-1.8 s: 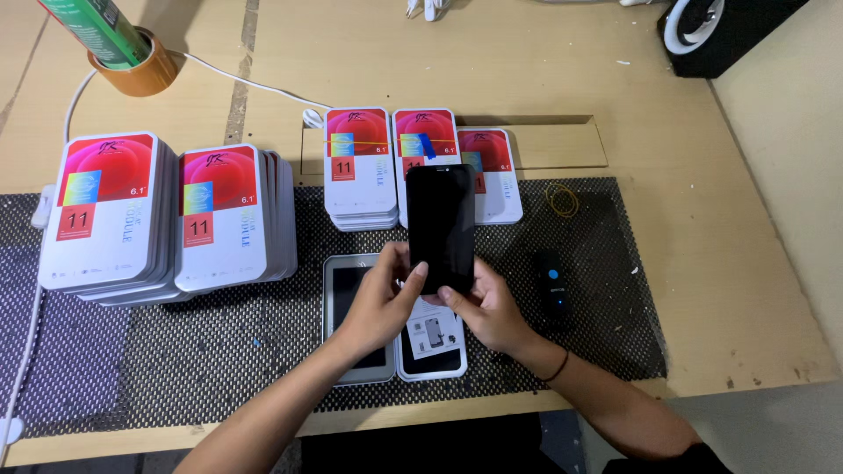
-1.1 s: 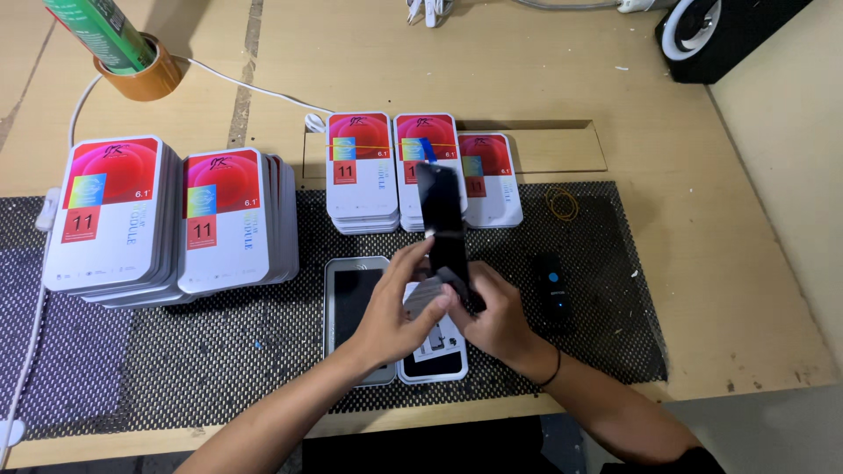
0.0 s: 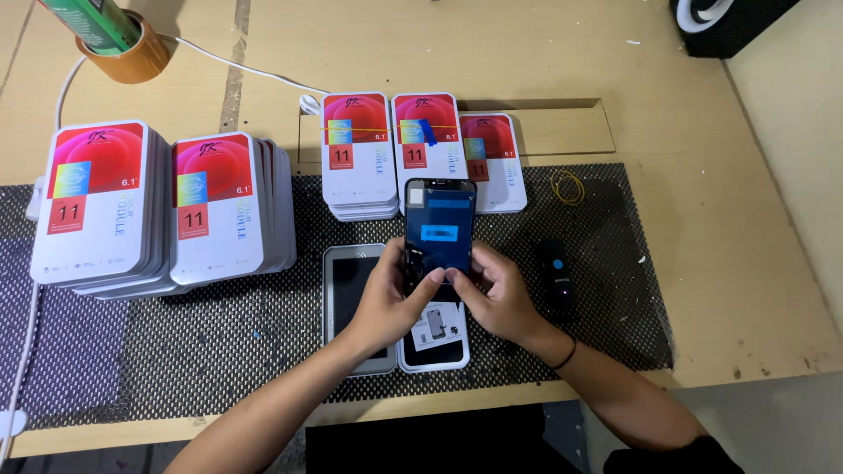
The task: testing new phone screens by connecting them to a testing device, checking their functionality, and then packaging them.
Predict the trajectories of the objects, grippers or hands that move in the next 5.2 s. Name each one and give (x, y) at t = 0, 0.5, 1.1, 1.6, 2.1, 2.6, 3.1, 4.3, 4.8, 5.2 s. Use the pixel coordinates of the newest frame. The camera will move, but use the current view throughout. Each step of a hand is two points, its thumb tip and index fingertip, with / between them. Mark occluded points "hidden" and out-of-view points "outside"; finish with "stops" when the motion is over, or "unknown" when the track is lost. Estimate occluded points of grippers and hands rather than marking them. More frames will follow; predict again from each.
phone screen with blue backing: (439, 237) (455, 227) (459, 232) (461, 234) (464, 235) (464, 229) (468, 231) (473, 239) stops
left hand: (436, 271)/(429, 243) (413, 250)/(422, 250) (411, 255)/(422, 261) (410, 258)/(426, 265) (409, 257)/(425, 263) (413, 255)/(434, 255) (429, 268)/(438, 256) (440, 275)/(444, 261) stops
right hand: (451, 271)/(444, 262) (461, 258)/(450, 244) (467, 258)/(453, 246) (471, 259)/(457, 242) (475, 264)/(464, 242) (476, 257)/(463, 244) (484, 254)/(473, 237) (446, 270)/(472, 244) stops

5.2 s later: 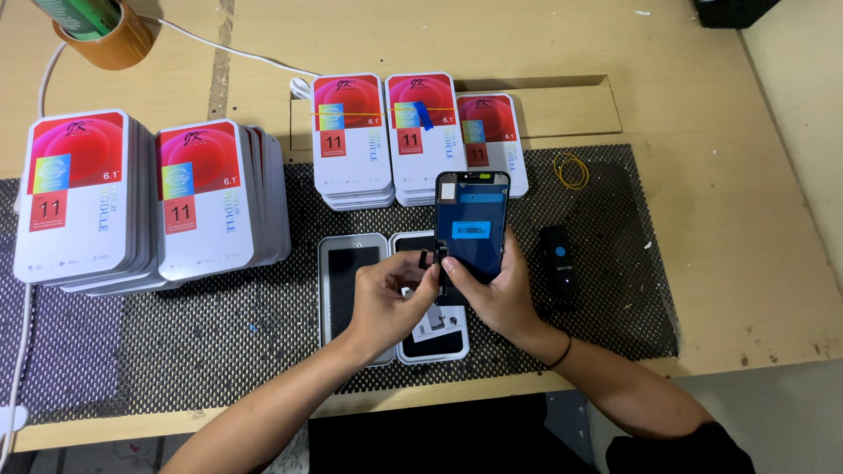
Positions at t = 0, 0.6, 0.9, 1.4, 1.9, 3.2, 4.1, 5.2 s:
phone screen with blue backing: (472, 234) (475, 232) (476, 231) (470, 235) (465, 238) (443, 227) (441, 232) (416, 205)
black handheld barcode scanner: (560, 265) (560, 265) (560, 265) (560, 265) (560, 265) (560, 265) (568, 269) (503, 338)
left hand: (440, 267)/(440, 258) (427, 262)/(441, 257) (426, 261)/(438, 260) (447, 276)/(455, 257) (443, 276)/(445, 270) (417, 258)/(427, 244) (417, 258)/(422, 251) (396, 236)/(400, 229)
right hand: (445, 261)/(467, 233) (448, 261)/(471, 230) (449, 262)/(471, 229) (452, 264)/(470, 228) (453, 266)/(467, 223) (456, 260)/(449, 229) (549, 270)/(564, 251) (496, 341)/(507, 319)

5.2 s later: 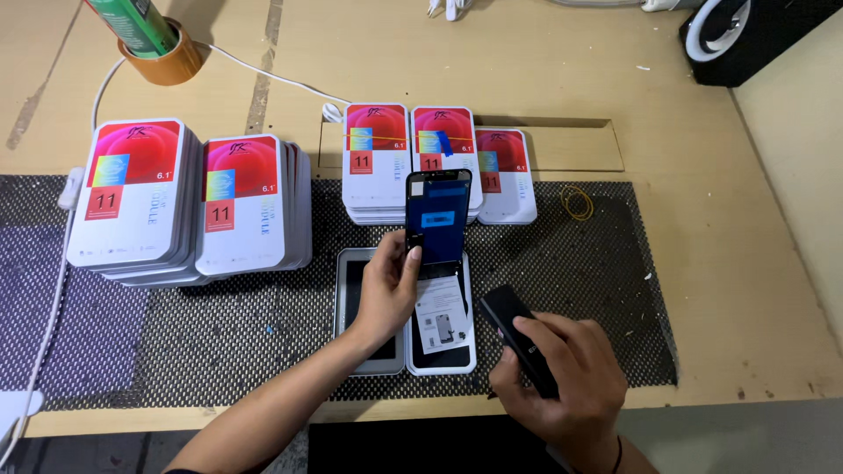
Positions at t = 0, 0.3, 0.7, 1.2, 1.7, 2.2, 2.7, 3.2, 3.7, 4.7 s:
phone screen with blue backing: (437, 222) (435, 221) (433, 220) (433, 222) (433, 221) (433, 221) (442, 227) (438, 226) (446, 231) (443, 311)
black handheld barcode scanner: (520, 340) (522, 338) (520, 339) (520, 339) (522, 339) (522, 339) (512, 316) (544, 292) (545, 290) (547, 285)
left hand: (417, 249)/(420, 243) (415, 250)/(422, 240) (415, 250)/(421, 238) (415, 249)/(421, 239) (416, 249)/(421, 237) (415, 250)/(421, 239) (419, 254)/(421, 245) (417, 255)/(423, 245) (421, 257)/(429, 248) (390, 269)/(364, 251)
right hand: (511, 348)/(522, 327) (509, 348)/(525, 326) (510, 348)/(523, 327) (510, 346)/(525, 326) (511, 347)/(526, 325) (512, 344)/(525, 323) (504, 323)/(514, 303) (539, 305)/(550, 284) (476, 255)/(478, 223) (463, 314)/(472, 304)

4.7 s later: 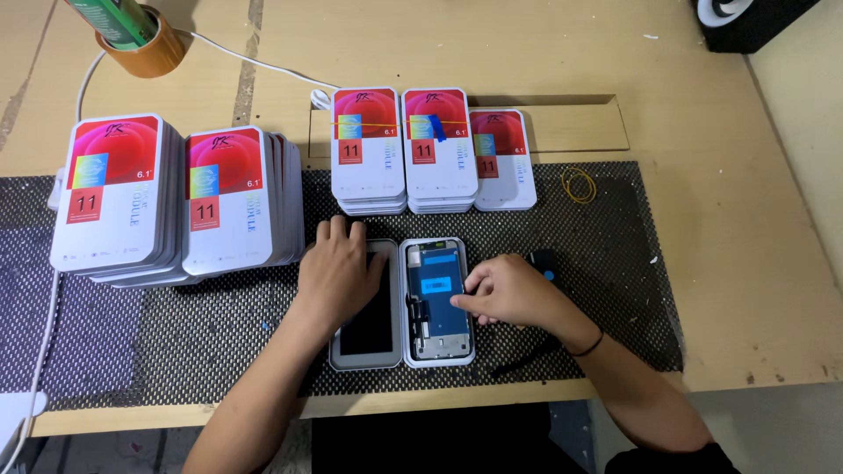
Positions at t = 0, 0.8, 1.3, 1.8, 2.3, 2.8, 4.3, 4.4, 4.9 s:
white and red screen case: (402, 304) (417, 302) (432, 296) (435, 300) (436, 300) (428, 276) (218, 199) stops
left hand: (383, 259)/(356, 241) (370, 211)/(369, 213) (423, 367)/(423, 250) (431, 384)/(427, 259) (428, 284)/(379, 234) (411, 255)/(386, 219) (412, 277)/(407, 264) (428, 284)/(422, 274) (444, 282)/(440, 279)
right hand: (457, 303)/(468, 292) (443, 292)/(449, 268) (458, 282)/(462, 232) (465, 294)/(461, 242) (462, 287)/(470, 246) (458, 282)/(462, 213) (407, 228)/(406, 213) (430, 261)/(426, 246) (453, 279)/(446, 266)

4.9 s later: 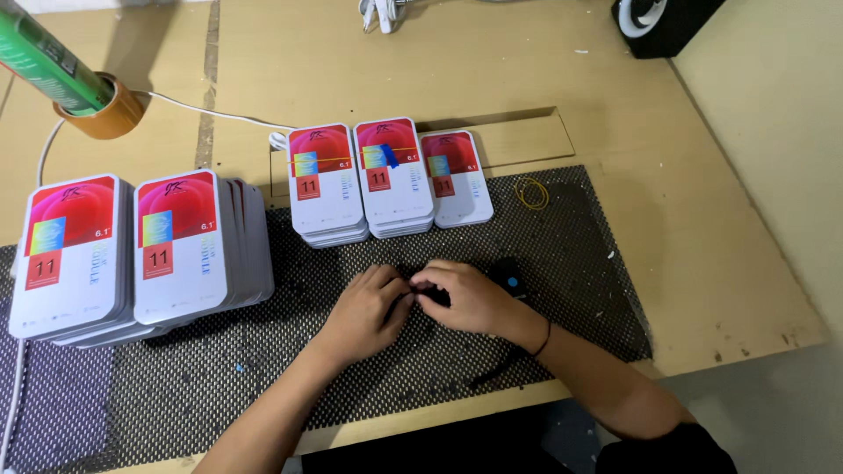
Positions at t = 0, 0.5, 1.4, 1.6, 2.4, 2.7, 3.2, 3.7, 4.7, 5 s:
white and red screen case: (457, 178) (452, 175) (415, 199) (380, 247) (408, 314) (409, 317) (409, 317) (409, 317) (375, 325) (368, 326)
left hand: (410, 301)/(407, 298) (411, 303)/(406, 298) (357, 266)/(367, 227) (351, 257)/(327, 217) (381, 283)/(365, 284) (384, 285)/(366, 287) (430, 281)/(420, 262) (434, 270)/(423, 257) (306, 275)/(310, 255) (296, 294)/(296, 275)
right hand: (419, 296)/(411, 285) (454, 229)/(459, 185) (436, 271)/(438, 239) (402, 316)/(399, 285) (427, 298)/(429, 270) (426, 299)/(433, 275) (436, 289)/(433, 256) (452, 308)/(435, 248) (435, 311)/(424, 255) (422, 310)/(419, 264)

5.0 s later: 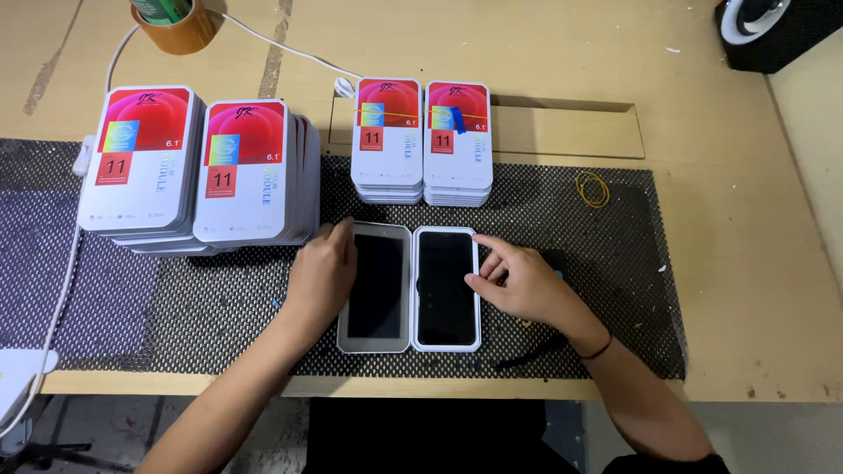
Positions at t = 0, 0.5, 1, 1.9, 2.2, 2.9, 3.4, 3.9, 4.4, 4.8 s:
black phone screen: (445, 288) (445, 288) (448, 286) (453, 266) (455, 226) (448, 236) (452, 234) (457, 227) (466, 222) (471, 217)
clear protective film: hidden hidden hidden hidden hidden hidden (448, 232) (457, 261) (483, 320) (486, 333)
left hand: (347, 242)/(349, 223) (448, 325)/(433, 239) (447, 356)/(432, 236) (440, 235)/(440, 219) (431, 193)/(431, 179) (454, 173)/(453, 163) (448, 174)/(448, 173) (458, 286)/(462, 294) (479, 372)/(490, 370) (478, 390)/(487, 390)
right hand: (470, 283)/(472, 238) (464, 279)/(467, 229) (458, 261)/(470, 229) (471, 272)/(479, 219) (451, 299)/(452, 272) (440, 292)/(447, 285) (443, 291)/(447, 282) (447, 285)/(450, 272) (455, 281)/(455, 269) (459, 277)/(460, 267)

